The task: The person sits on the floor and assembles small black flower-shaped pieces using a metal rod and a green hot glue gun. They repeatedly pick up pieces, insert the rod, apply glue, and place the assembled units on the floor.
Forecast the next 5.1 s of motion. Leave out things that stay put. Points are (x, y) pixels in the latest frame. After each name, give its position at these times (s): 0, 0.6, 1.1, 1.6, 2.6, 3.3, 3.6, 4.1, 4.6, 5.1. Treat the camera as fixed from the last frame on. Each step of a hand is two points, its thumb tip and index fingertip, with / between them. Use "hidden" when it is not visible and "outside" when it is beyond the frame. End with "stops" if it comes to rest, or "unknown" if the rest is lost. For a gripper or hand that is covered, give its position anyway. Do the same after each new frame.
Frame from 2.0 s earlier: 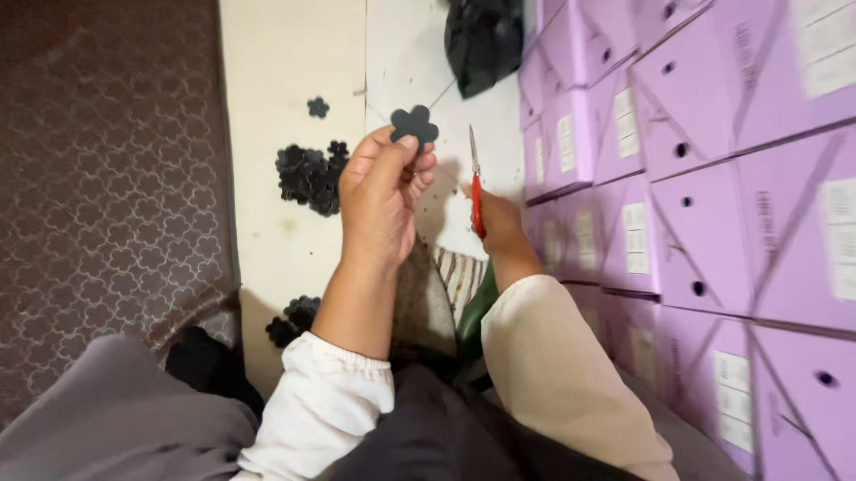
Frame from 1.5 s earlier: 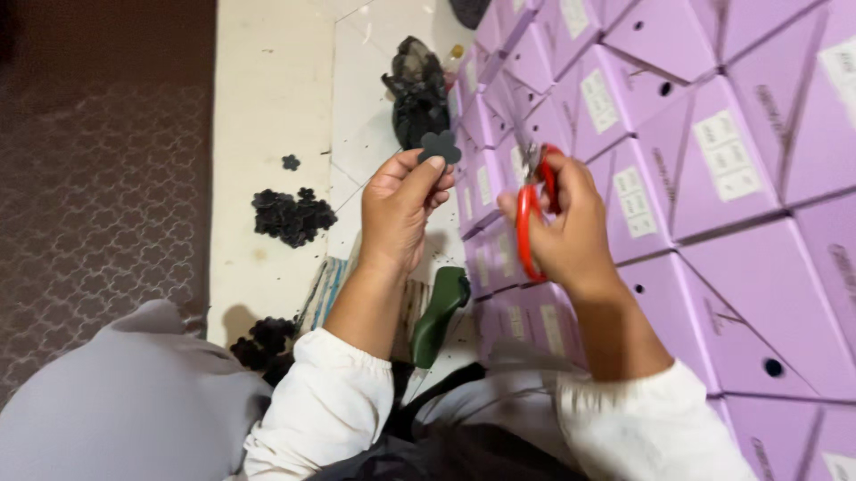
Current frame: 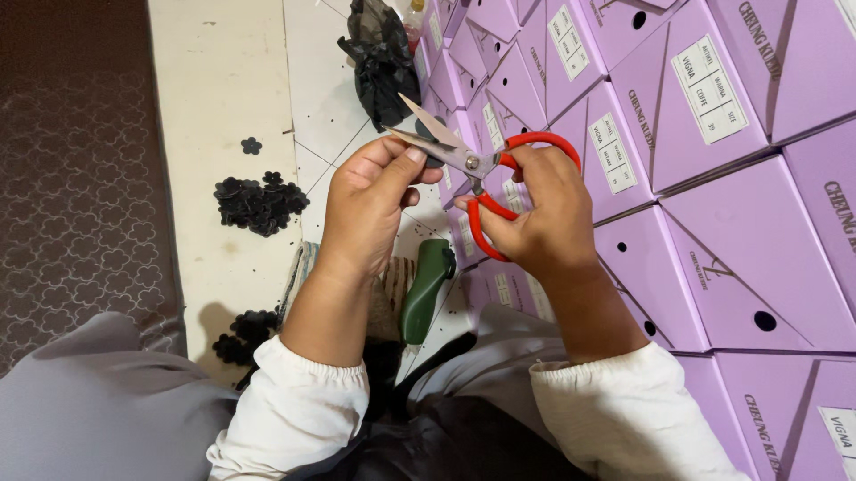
red-handled scissors: (479, 170) (474, 170) (531, 155) (537, 159) (535, 156) (442, 197) (414, 221) (395, 228) (381, 245) (378, 213)
black flower cutout: (429, 140) (431, 142) (446, 143) (475, 177) (465, 173) (378, 189) (301, 227) hidden hidden hidden
left hand: (415, 154)/(427, 155) (417, 153)/(428, 150) (427, 158)/(433, 150) (459, 192)/(458, 177) (452, 190)/(447, 178) (372, 194)/(371, 186) (299, 228)/(293, 224) (219, 221)/(203, 221) (180, 267)/(188, 270) (243, 337)/(224, 314)
right hand: (465, 204)/(506, 154) (452, 212)/(499, 172) (510, 167)/(503, 174) (494, 185)/(508, 170) (485, 182)/(500, 171) (442, 221)/(456, 212) (412, 244)/(428, 232) (389, 245)/(401, 232) (381, 268)/(389, 272) (382, 243)/(396, 219)

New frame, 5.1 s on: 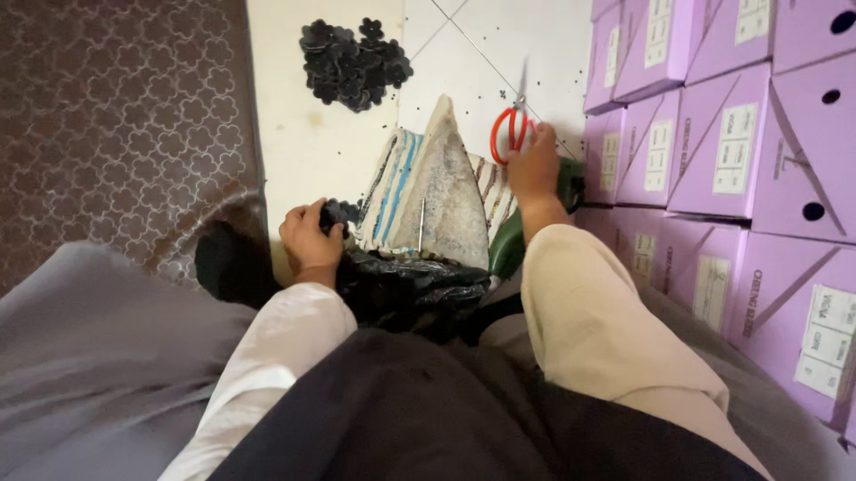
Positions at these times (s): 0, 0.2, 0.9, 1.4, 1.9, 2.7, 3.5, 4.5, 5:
red-handled scissors: (518, 110) (532, 76) stops
metal punch rod: (421, 224) (421, 224) (429, 197) (457, 161) (490, 128) (467, 154) (474, 148) (474, 151) (465, 150)
black flower cutout: (329, 216) (328, 213) (373, 156) (433, 142) (438, 146) stops
left hand: (341, 225)/(325, 198) (337, 224)/(324, 199) (374, 149)/(364, 132) (433, 139)/(428, 131) (436, 151)/(428, 141) (430, 147)/(406, 151) (429, 159)/(436, 138) (430, 151)/(425, 156) (434, 155)/(414, 155)
right hand: (509, 148)/(536, 119) (511, 140)/(519, 127) (426, 213)/(436, 208) (455, 161)/(460, 157) (499, 124)/(496, 125) (464, 158)/(475, 152) (468, 153)/(479, 148) (468, 155)/(482, 149) (461, 152)/(470, 147)

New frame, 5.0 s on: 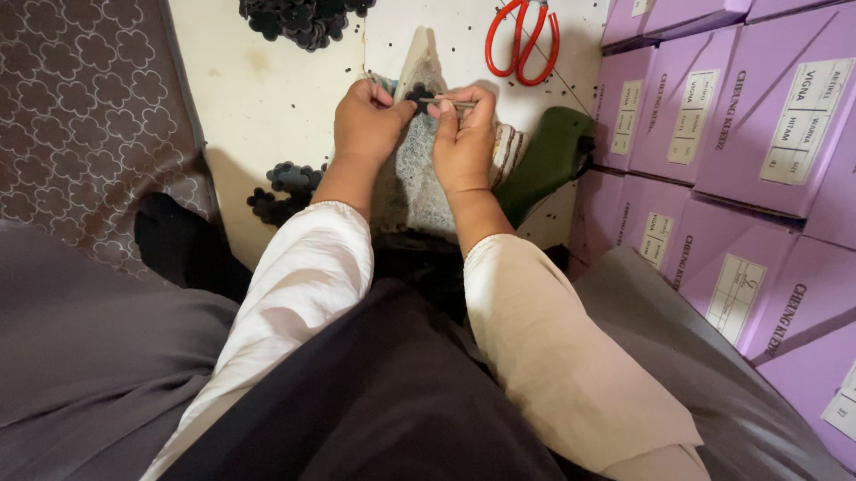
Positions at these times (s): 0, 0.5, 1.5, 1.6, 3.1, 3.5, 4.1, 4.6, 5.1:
green plastic shoe last: (544, 160) (544, 160) (544, 160) (544, 160) (544, 158) (495, 92) (469, 78) (467, 86) (450, 94)
metal punch rod: (448, 102) (446, 100) (446, 104) (443, 102) (430, 88) (433, 84) (432, 85) (433, 88) hidden
left hand: (412, 105)/(387, 105) (415, 103)/(390, 104) (410, 111)/(389, 88) (405, 112)/(388, 83) (427, 94)/(426, 88) (429, 89)/(432, 82) (429, 85)/(432, 81) (431, 86)/(434, 83) (423, 91)/(425, 94)
right hand: (445, 102)/(456, 95) (442, 104)/(453, 96) (454, 104)/(456, 105) (447, 104)/(453, 104) (511, 160)/(528, 174) (453, 114)/(474, 100) (437, 150)/(510, 80) (435, 156)/(493, 93) (428, 165)/(480, 89)

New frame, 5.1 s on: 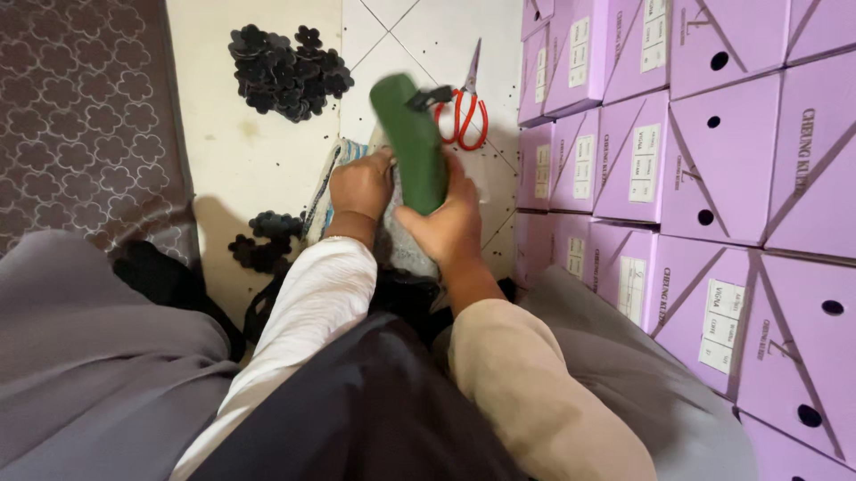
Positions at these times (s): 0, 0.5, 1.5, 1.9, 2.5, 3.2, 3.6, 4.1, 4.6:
green plastic shoe last: (416, 150) (416, 166) (423, 160) (465, 130) (430, 147) (431, 145) (424, 165) (491, 213) (487, 228)
left hand: (388, 154)/(389, 157) (389, 157)/(388, 160) (392, 155)/(398, 151) (391, 160)/(398, 156) (390, 157)/(401, 150) (391, 158)/(397, 154) (388, 160)/(396, 157) (397, 166)/(398, 154) (384, 179)/(373, 152)
right hand: (399, 204)/(436, 148) (403, 218)/(435, 166) (409, 211)/(443, 167) (410, 192)/(458, 158) (408, 200)/(438, 158) (409, 199)/(457, 151) (408, 217)/(439, 168) (459, 222)/(501, 228) (387, 169)/(401, 141)

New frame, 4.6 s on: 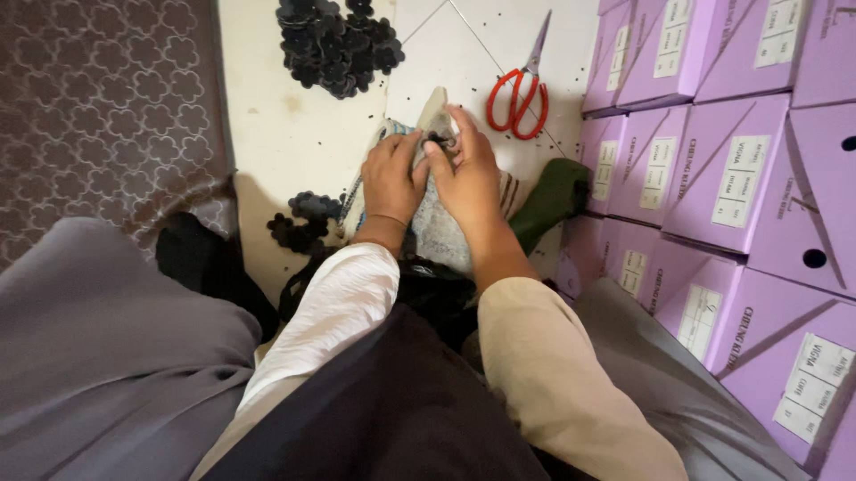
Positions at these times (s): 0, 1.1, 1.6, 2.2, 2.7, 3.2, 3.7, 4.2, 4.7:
metal punch rod: (440, 144) (644, 27) outside outside (596, 1) outside outside (430, 146) (435, 127)
black flower cutout: (433, 140) outside hidden outside outside outside (569, 38) hidden hidden
left hand: (427, 161)/(417, 131) outside outside outside outside outside outside outside outside
right hand: (432, 153)/(450, 123) (635, 49)/(658, 35) outside outside (627, 11)/(560, 14) outside (589, 15)/(648, 5) (400, 180)/(426, 153) (400, 148)/(420, 153)

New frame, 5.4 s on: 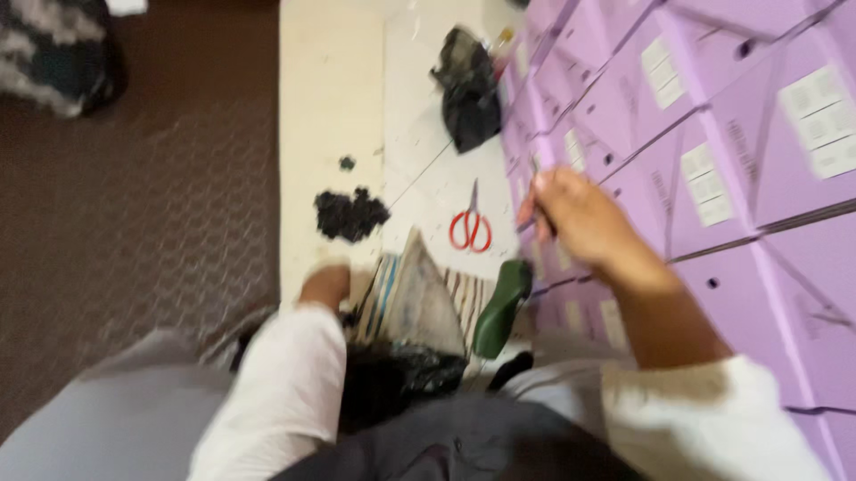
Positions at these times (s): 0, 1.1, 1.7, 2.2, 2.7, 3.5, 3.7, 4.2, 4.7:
metal punch rod: (539, 187) (523, 200) (495, 170) (508, 140) (532, 134) (514, 125) (498, 155) (533, 134) (519, 150)
black flower cutout: hidden hidden (411, 204) (460, 164) (474, 148) (463, 143) (446, 141) (455, 145) (468, 149)
left hand: (347, 280)/(348, 271) (337, 307)/(336, 309) (419, 207)/(414, 202) (447, 175)/(456, 163) (466, 161)/(462, 145) (459, 153)/(458, 141) (440, 149)/(441, 142) (448, 154)/(449, 140) (464, 160)/(466, 154)
right hand: (538, 177)/(528, 206) (520, 210)/(520, 222) (470, 180)/(479, 185) (468, 150)/(466, 135) (497, 129)/(487, 125) (503, 146)/(492, 121) (498, 158)/(505, 114) (515, 134)/(495, 132) (494, 154)/(494, 144)

